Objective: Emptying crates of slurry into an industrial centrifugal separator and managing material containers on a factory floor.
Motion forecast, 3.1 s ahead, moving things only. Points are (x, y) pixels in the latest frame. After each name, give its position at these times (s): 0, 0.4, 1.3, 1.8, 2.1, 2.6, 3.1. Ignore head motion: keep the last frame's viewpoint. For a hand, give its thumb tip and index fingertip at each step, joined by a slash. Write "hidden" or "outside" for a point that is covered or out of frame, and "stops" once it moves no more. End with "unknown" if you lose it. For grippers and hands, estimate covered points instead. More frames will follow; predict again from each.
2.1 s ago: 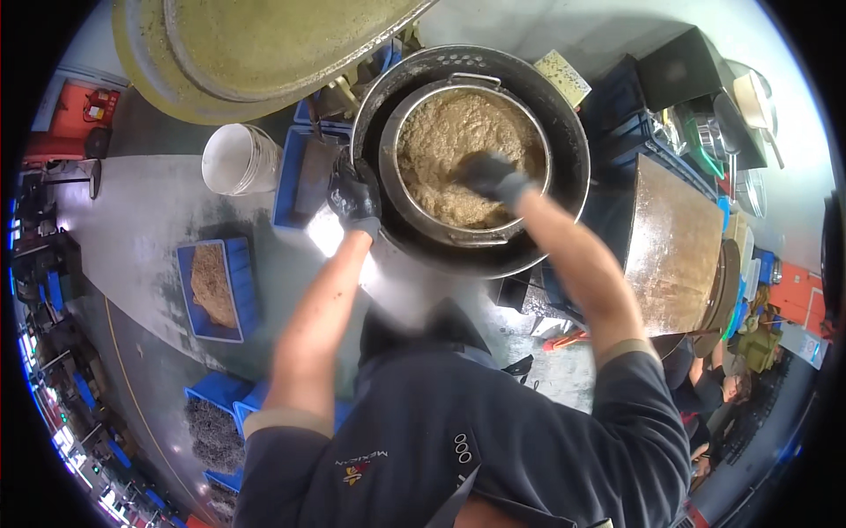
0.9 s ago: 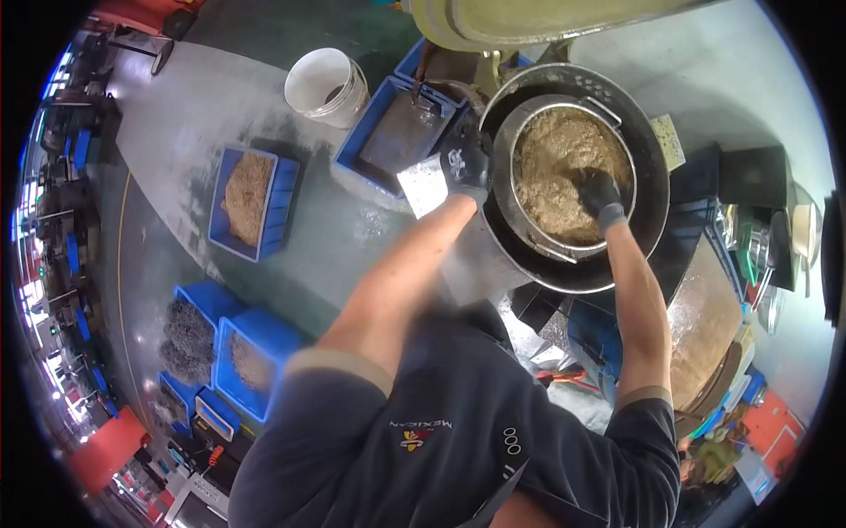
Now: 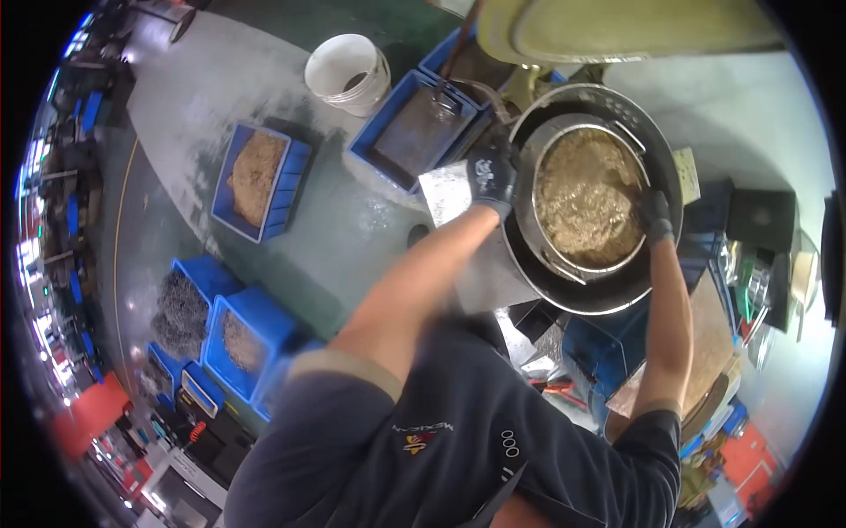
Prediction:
hand scraper with flat blade: (632, 195) (627, 209) (608, 257) (601, 271) (635, 239) (646, 230) (629, 197)
left hand: (519, 149)/(511, 130) (509, 148)/(503, 141) (505, 143)/(498, 130) (506, 145)/(497, 128) (497, 145)/(488, 132) (512, 146)/(501, 134) (508, 147)/(497, 129)
right hand: (644, 199)/(641, 192) (631, 207)/(638, 210) (616, 291)/(621, 278) (609, 296)/(615, 285) (649, 253)/(638, 257) (657, 222)/(654, 225) (649, 207)/(653, 210)

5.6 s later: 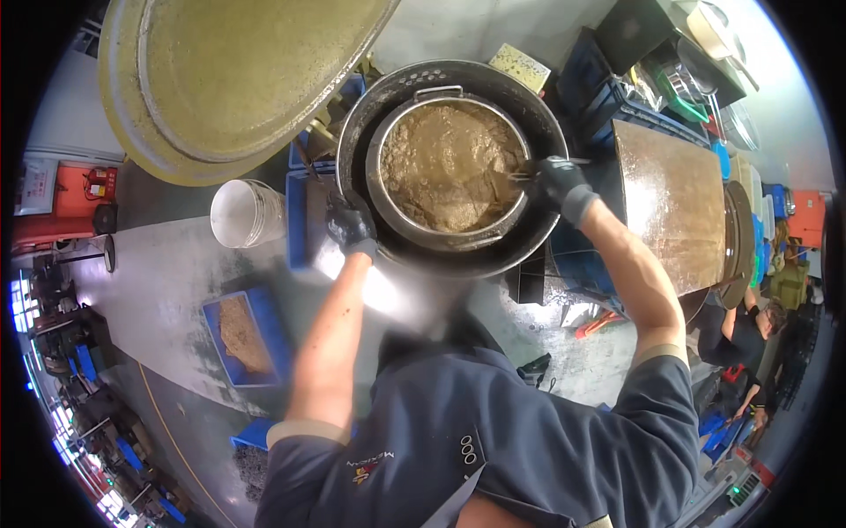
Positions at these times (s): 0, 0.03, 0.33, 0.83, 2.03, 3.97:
hand scraper with flat blade: (516, 178) (516, 175) (527, 202) (554, 247) hidden hidden
left hand: (347, 186)/(347, 194) (346, 187)/(346, 195) (347, 186)/(341, 185) (354, 184)/(349, 186) (353, 181)/(345, 178) (371, 210)/(363, 206)
right hand: (531, 177)/(531, 168) (535, 178)/(535, 168) (543, 218)/(539, 200) (586, 281)/(579, 268) (593, 291)/(591, 296) (496, 397)/(487, 401)

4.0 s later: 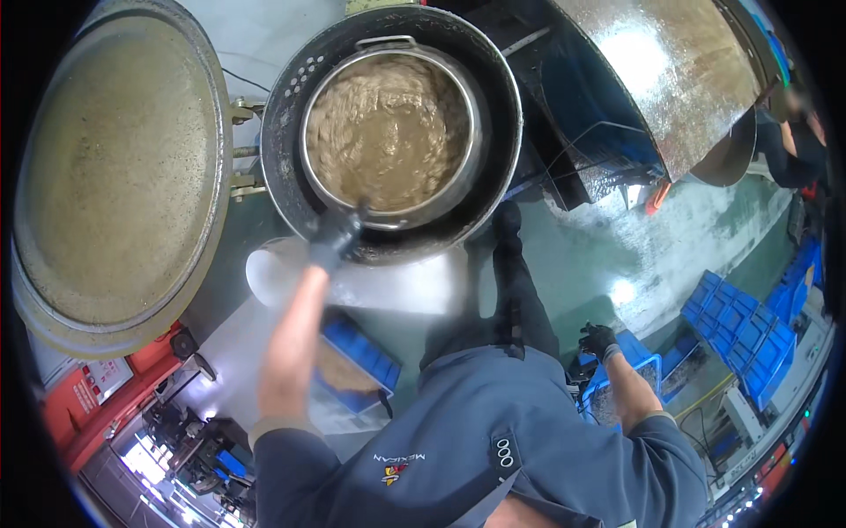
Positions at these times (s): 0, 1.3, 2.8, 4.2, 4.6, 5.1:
olive-green hinged centrifuge lid: (122, 178) (122, 178) (124, 175) (366, 121) (377, 119) (369, 131)
round steel basket with handles: (390, 135) (366, 146) (365, 142) hidden hidden hidden
left hand: (351, 223)/(346, 221) (385, 271)/(393, 254) unknown
right hand: (588, 323)/(581, 331) (617, 251)/(616, 256) (631, 293)/(628, 303) (640, 266)/(635, 264) (639, 275)/(636, 269) (658, 255)/(659, 250)

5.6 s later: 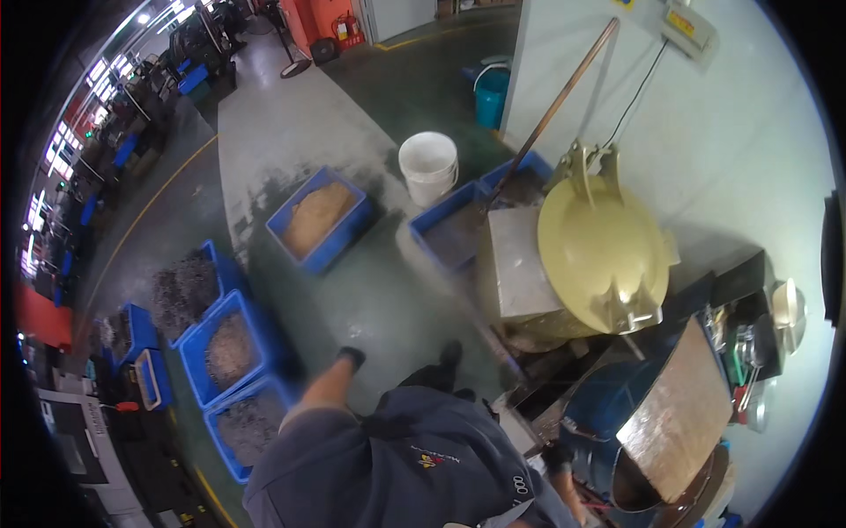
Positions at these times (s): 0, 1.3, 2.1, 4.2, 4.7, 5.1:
long wooden-handled shovel: (553, 112) (553, 112) (553, 112) (553, 112) (577, 115) (591, 91)
left hand: (366, 355)/(366, 354) (312, 251)/(315, 254) (351, 161)/(352, 165) (523, 131)/(531, 138) (547, 151)/(547, 153) (553, 127)/(560, 131)
right hand: (572, 463)/(580, 462) (454, 368)/(450, 368) (451, 254)/(437, 256) (345, 141)/(346, 143) (380, 106)/(382, 105) (376, 120)/(377, 121)

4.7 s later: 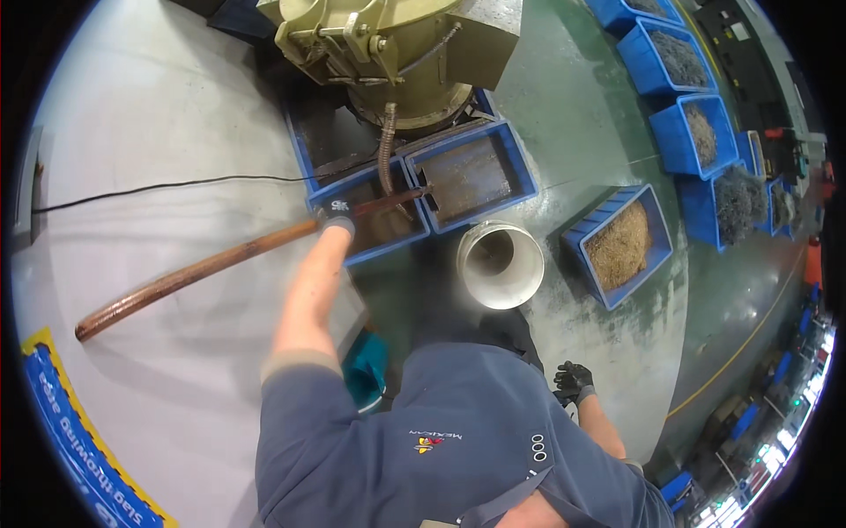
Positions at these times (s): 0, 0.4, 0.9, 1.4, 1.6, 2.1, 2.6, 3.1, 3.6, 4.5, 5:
long wooden-handled shovel: (264, 244) (223, 222) (150, 171) (191, 134) (205, 129) (219, 127) (214, 119) (221, 113) (213, 111) stops
left hand: (342, 210)/(340, 212) (327, 200)/(318, 194) (200, 173)/(187, 166) (251, 124)/(249, 122) (265, 119)/(264, 117) (273, 116)/(272, 114) (265, 113)/(266, 111) (273, 110)/(274, 104) (311, 119)/(310, 110) (421, 283)/(413, 277) (508, 283)/(501, 285)
right hand: (566, 361)/(560, 366) (575, 339)/(572, 340) (567, 319)/(563, 324) (562, 362)/(557, 370) (555, 375)/(550, 382) (553, 369)/(548, 377) (548, 360)/(543, 369) (549, 358)/(545, 365) (537, 363)/(530, 373) (618, 338)/(612, 349) (632, 324)/(631, 329)

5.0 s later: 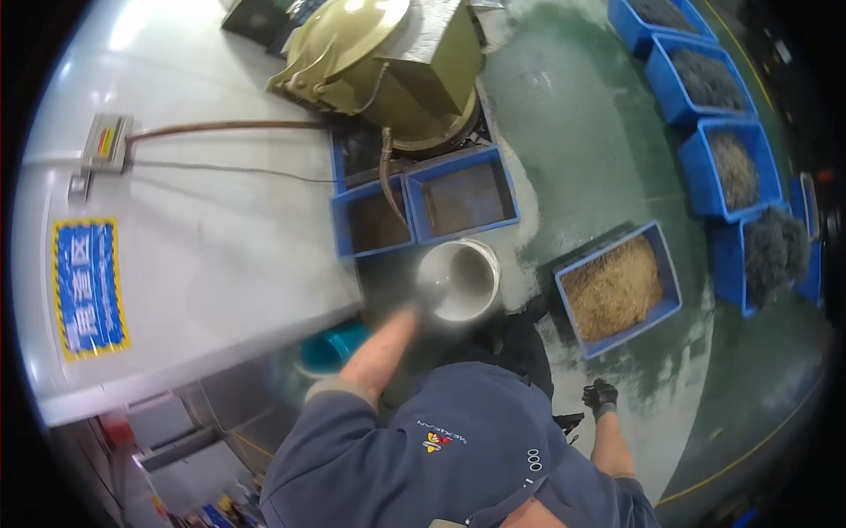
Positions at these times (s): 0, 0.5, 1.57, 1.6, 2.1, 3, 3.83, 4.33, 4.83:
ribbed drain hose: (385, 178) (385, 178) (385, 178) (385, 178) (385, 178) (382, 186) (371, 180) (401, 186) (430, 192)
blue crate of brown liquid: (374, 219) (374, 219) (374, 219) (374, 219) (374, 219) (374, 219) (374, 219) (374, 219) (393, 229)
left hand: (445, 290)/(442, 291) (423, 328)/(425, 329) (364, 263)/(364, 262) (367, 255)/(367, 252) (381, 222)/(386, 217) (386, 231)/(387, 230) (379, 226)/(383, 225) (441, 214)/(445, 202) (388, 257)/(388, 255)
right hand: (597, 376)/(593, 382) (614, 336)/(607, 342) (543, 389)/(541, 388) (537, 402)/(534, 401) (418, 452)/(414, 450) (416, 403)/(410, 408) (417, 391)/(409, 396) (419, 388)/(413, 392) (418, 315)/(421, 317)

